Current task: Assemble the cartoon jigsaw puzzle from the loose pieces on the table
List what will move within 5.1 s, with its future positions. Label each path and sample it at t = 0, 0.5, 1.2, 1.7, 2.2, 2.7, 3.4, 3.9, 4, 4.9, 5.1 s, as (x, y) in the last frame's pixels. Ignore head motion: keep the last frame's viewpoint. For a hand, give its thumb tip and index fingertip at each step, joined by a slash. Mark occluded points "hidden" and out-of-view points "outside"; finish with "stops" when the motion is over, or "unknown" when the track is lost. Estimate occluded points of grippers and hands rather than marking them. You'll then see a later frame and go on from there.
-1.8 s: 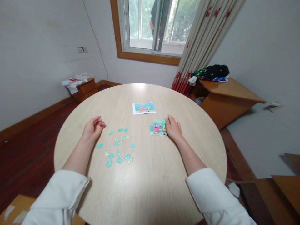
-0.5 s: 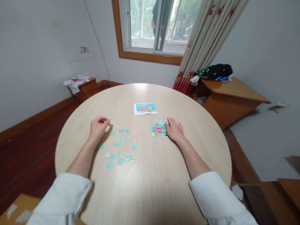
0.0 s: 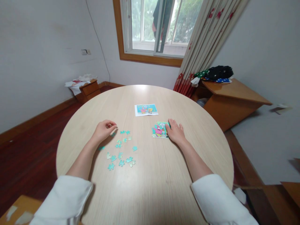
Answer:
small turquoise puzzle piece: (123, 132) (123, 132) (123, 132) (123, 132) (124, 132) (125, 132) (133, 131) (145, 133) (145, 133) (149, 135) (148, 135)
left hand: (117, 126)/(116, 126) (124, 132)/(121, 132) (124, 134)/(122, 132) (124, 134)/(123, 131) (124, 134)/(125, 132) (125, 132)/(125, 132) (133, 129)/(132, 128) (145, 130)/(145, 129) (144, 131)/(145, 130) (147, 134)/(148, 133) (146, 134)/(147, 133)

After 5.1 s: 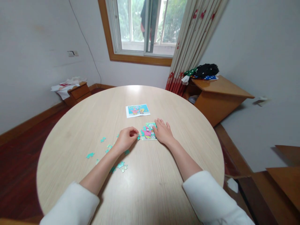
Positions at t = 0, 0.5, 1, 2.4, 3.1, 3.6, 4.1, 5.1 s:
left hand: (137, 136)/(138, 135) (134, 134)/(136, 134) (136, 138)/(139, 135) (133, 138)/(137, 137) (134, 139)/(135, 139) (136, 140)/(136, 141) stops

